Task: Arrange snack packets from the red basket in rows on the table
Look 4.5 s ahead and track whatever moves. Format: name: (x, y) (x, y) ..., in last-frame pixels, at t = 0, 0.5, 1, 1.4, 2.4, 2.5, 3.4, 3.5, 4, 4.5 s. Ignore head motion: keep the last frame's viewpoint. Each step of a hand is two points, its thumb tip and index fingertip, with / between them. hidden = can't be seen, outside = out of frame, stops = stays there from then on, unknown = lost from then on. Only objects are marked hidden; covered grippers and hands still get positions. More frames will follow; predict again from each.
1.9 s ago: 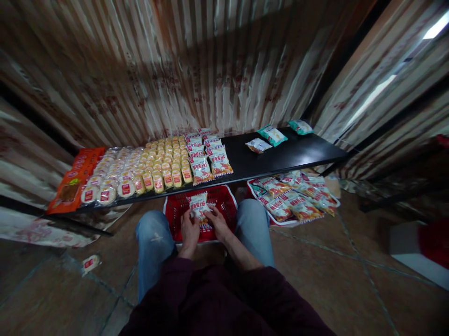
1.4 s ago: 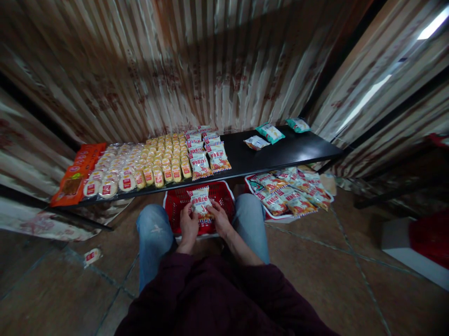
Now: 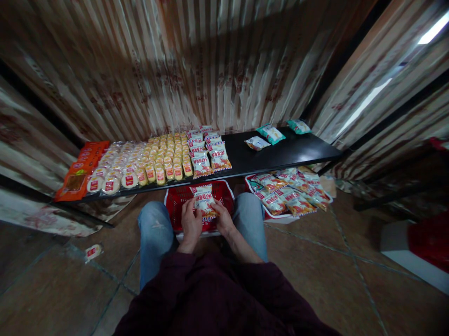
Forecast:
white snack packet with red lettering and striped edges: (203, 202) (202, 202) (202, 203) (198, 210) (198, 210) (201, 208) (201, 202) (201, 202) (201, 207) (202, 207)
left hand: (197, 210)/(196, 198) (198, 211)/(198, 198) (194, 204)/(189, 195) (184, 196)/(186, 198) (184, 200)/(184, 201) (185, 204)/(185, 201) unknown
right hand: (211, 204)/(210, 200) (209, 207)/(209, 200) (209, 208)/(209, 200) (207, 213)/(206, 205) (206, 213)/(205, 205) (207, 211)/(207, 204) (210, 208)/(208, 202) stops

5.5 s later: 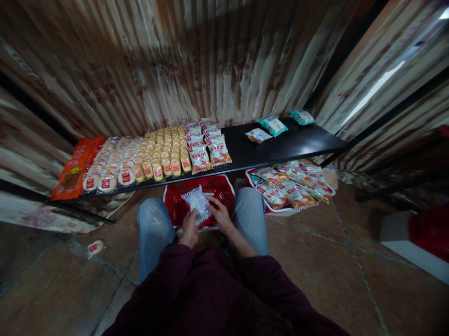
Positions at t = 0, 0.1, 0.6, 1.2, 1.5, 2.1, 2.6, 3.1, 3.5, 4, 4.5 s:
white snack packet with red lettering and striped edges: (198, 205) (198, 205) (197, 206) (200, 205) (201, 201) (203, 200) (206, 199) (212, 192) (222, 182) (235, 168) (243, 155)
left hand: (197, 208)/(197, 209) (197, 208)/(197, 209) (197, 209)/(196, 209) (199, 208)/(196, 208) (198, 207)/(198, 207) (201, 213)/(202, 208) (202, 210)/(198, 203) (207, 206)/(205, 197) (216, 196)/(217, 186) (228, 184)/(231, 173) (237, 171)/(240, 160)
right hand: (207, 205)/(207, 198) (206, 205)/(206, 199) (207, 206)/(205, 201) (208, 207)/(206, 202) (208, 203)/(205, 202) (205, 209)/(205, 205) (211, 206)/(210, 200) (219, 198)/(217, 193) (230, 188)/(230, 183) (244, 174)/(242, 170) (253, 158)/(251, 157)

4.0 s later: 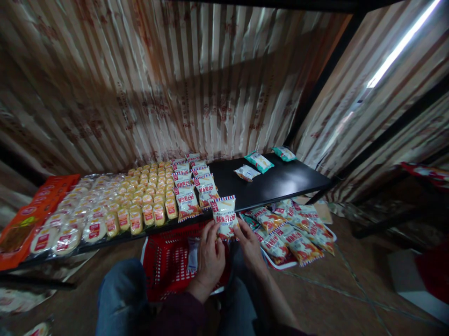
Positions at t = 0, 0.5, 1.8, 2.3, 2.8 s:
white snack packet with red lettering and striped edges: (225, 217) (232, 201) (224, 164) (219, 161) (213, 162)
left hand: (218, 240)/(221, 224) (227, 221)/(229, 207) (229, 179)/(227, 174) (227, 170)/(224, 170) unknown
right hand: (235, 226)/(233, 218) (244, 205)/(241, 202) (231, 170)/(230, 170) (225, 165)/(224, 164) (219, 167)/(218, 164)

